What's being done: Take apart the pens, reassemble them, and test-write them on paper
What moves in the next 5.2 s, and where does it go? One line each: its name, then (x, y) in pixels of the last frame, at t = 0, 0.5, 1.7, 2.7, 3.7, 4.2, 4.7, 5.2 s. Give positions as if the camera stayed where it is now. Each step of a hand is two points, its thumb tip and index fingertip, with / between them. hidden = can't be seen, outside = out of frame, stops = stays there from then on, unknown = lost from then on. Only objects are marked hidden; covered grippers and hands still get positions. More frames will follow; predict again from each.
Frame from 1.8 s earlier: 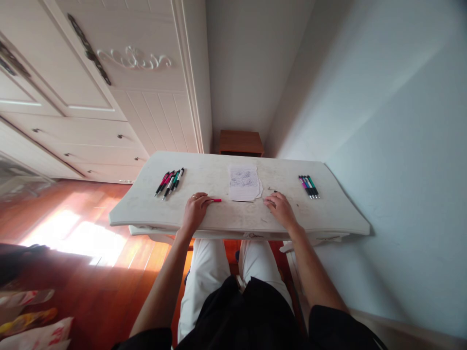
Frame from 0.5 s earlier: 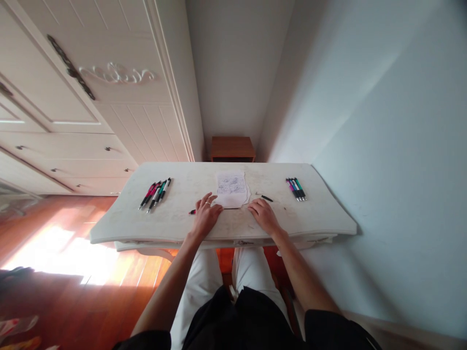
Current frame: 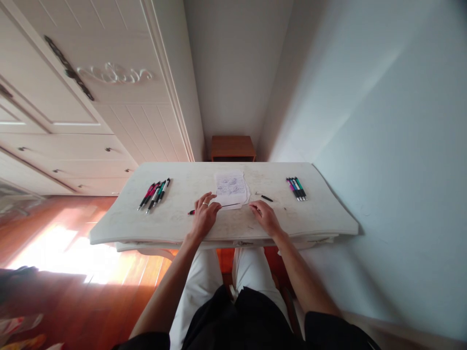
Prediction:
pink pen barrel: (194, 211) (194, 211) (194, 211) (201, 206) (212, 214) stops
thin ink refill: (231, 205) (234, 208) (240, 211) (245, 206) (236, 213) (230, 216) (227, 215) (226, 213)
left hand: (219, 207)/(220, 208) (223, 209)/(225, 210) (231, 211)/(233, 212) (202, 207)/(204, 206) (214, 215)/(214, 214) stops
right hand: (252, 208)/(248, 207) (252, 209)/(249, 207) (249, 213)/(246, 212) (255, 209)/(253, 208) (246, 214)/(243, 214) (233, 217)/(230, 217) (231, 215)/(227, 214) (233, 215)/(230, 211)

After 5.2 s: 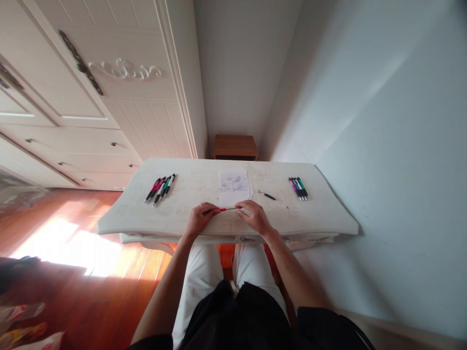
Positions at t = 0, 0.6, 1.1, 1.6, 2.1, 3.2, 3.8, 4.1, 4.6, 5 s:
black pen grip section: (270, 196) (270, 197) (261, 201) (247, 206) (239, 208) (228, 209) (233, 208) stops
left hand: (219, 210)/(220, 211) (218, 209)/(219, 210) (218, 209)/(219, 210) (218, 210)/(220, 211) (219, 210)/(220, 211) (220, 214)/(216, 203) stops
right hand: (237, 211)/(235, 207) (271, 199)/(271, 195) (264, 204)/(261, 201) (250, 208)/(245, 205) (243, 209)/(239, 207) (231, 208)/(230, 213) (238, 207)/(235, 211) stops

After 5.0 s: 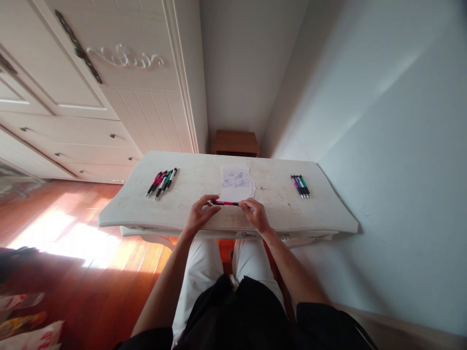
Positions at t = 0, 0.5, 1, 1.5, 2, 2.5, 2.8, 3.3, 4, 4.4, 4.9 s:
silver pen tip cone: (263, 189) (263, 189) (263, 189) (263, 189) (263, 189) (263, 189) (263, 189) (263, 189) (262, 188) (252, 195) (242, 198)
left hand: (219, 206)/(217, 197) (219, 207)/(218, 201) (219, 206)/(219, 206) (218, 204)/(220, 207) (220, 207)/(220, 201) (218, 204)/(221, 205) (219, 206)/(220, 205) (215, 204)/(215, 201) stops
right hand: (241, 204)/(238, 207) (241, 205)/(238, 209) (240, 205)/(238, 209) (240, 206)/(237, 209) (241, 206)/(238, 209) (240, 206)/(237, 210) (240, 207)/(238, 211) (236, 210)/(236, 203) (264, 190)/(260, 184) (255, 196)/(254, 194) (245, 200)/(243, 199)

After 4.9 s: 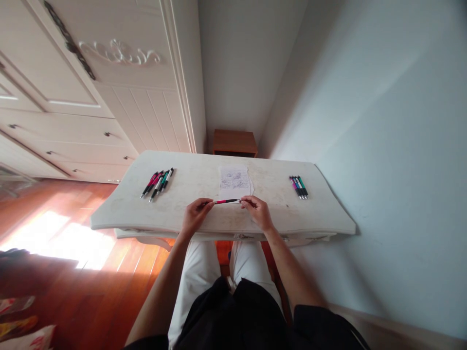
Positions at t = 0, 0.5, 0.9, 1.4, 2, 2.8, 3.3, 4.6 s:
left hand: (213, 204)/(213, 203) (213, 204)/(213, 203) (213, 206)/(213, 204) (213, 205)/(207, 192) (214, 206)/(208, 192) (212, 203)/(214, 198) (213, 204)/(213, 198) (214, 209)/(217, 206)
right hand: (243, 202)/(241, 200) (241, 203)/(239, 201) (241, 205)/(239, 204) (239, 204)/(238, 204) (242, 204)/(241, 204) (242, 204)/(240, 205) (242, 204)/(240, 205) (240, 206)/(243, 214)

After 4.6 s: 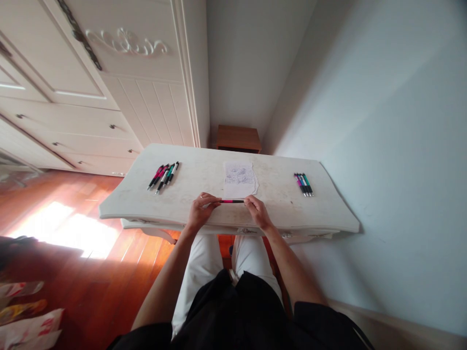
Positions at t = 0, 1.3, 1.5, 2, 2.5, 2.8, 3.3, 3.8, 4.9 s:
pink pen barrel: (225, 201) (222, 195) (224, 195) (225, 197) (242, 185) (254, 163) (254, 156) (251, 160) (258, 160)
black pen grip section: (238, 201) (234, 195) (236, 194) (239, 203) (239, 200) (248, 176) (248, 165) stops
silver pen tip cone: (245, 201) hidden hidden hidden (237, 207) (245, 183) (245, 170) (243, 176) (242, 173)
left hand: (220, 203)/(222, 200) (214, 197)/(215, 195) (215, 197)/(215, 195) (220, 196)/(218, 190) (244, 180)/(243, 178) (234, 161)/(233, 164) (228, 162)/(228, 165) (228, 163)/(229, 167) (227, 169)/(229, 167)
right hand: (246, 200)/(248, 208) (241, 200)/(243, 204) (239, 202)/(241, 196) (236, 206)/(233, 203) (241, 191)/(238, 181) (251, 168)/(257, 155) (252, 157)/(259, 149) (249, 163)/(254, 154) (253, 160)/(255, 165)

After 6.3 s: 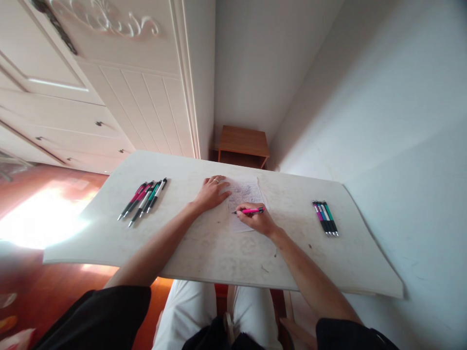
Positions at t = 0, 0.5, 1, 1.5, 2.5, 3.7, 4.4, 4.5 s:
pink pen barrel: (252, 211) (252, 211) (252, 211) (252, 209) (255, 207) (258, 206) stops
black pen grip section: (239, 212) (239, 212) (238, 213) (239, 211) (243, 210) (246, 211) stops
silver pen tip cone: (233, 213) (234, 212) (232, 214) (234, 212) (237, 212) (241, 212) stops

